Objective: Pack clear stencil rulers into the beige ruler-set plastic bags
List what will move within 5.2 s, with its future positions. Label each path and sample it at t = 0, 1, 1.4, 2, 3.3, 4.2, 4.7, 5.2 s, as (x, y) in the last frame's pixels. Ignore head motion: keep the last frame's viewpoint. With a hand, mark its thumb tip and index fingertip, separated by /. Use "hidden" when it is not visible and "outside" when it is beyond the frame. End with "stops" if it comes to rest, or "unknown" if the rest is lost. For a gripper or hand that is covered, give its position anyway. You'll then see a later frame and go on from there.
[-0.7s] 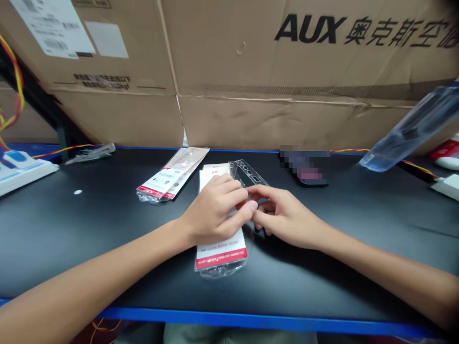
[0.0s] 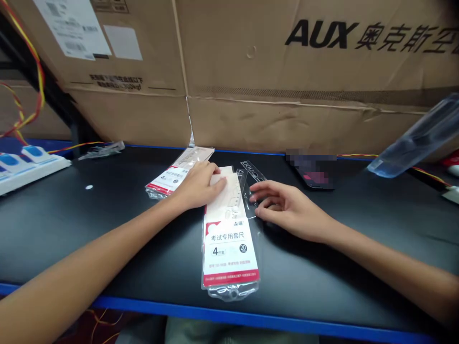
clear stencil ruler with shape cutouts: (235, 218) (242, 202) (244, 195) (240, 192) (243, 193) (238, 206) (238, 220) (240, 225)
beige ruler-set plastic bag with red and white label: (228, 227) (257, 221) (254, 208) (256, 211) (256, 205) (253, 214) (255, 228) (262, 233)
left hand: (225, 179)/(220, 176) (225, 175)/(227, 163) (223, 166)/(221, 161) (220, 171)/(216, 167) (226, 186)/(226, 169) (217, 192)/(217, 193) (221, 208)/(213, 211) (225, 220)/(219, 219)
right hand: (258, 212)/(252, 193) (267, 188)/(261, 178) (265, 197)/(255, 186) (267, 182)/(261, 189) (269, 182)/(262, 186) (271, 183)/(264, 187) (272, 189)/(261, 192) (275, 191)/(265, 191)

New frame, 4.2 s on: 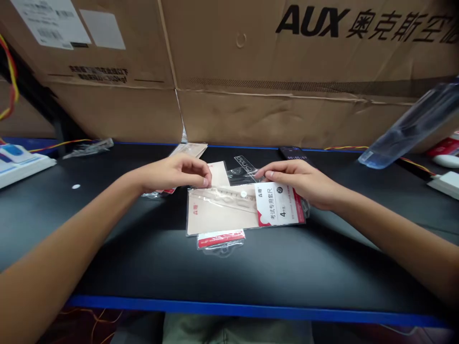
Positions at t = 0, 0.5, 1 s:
clear stencil ruler with shape cutouts: (231, 200) (230, 213) (232, 218)
beige ruler-set plastic bag with red and white label: (245, 207) (248, 221) (254, 225)
left hand: (209, 186)/(209, 188) (212, 202)/(204, 205) (217, 213)/(211, 213)

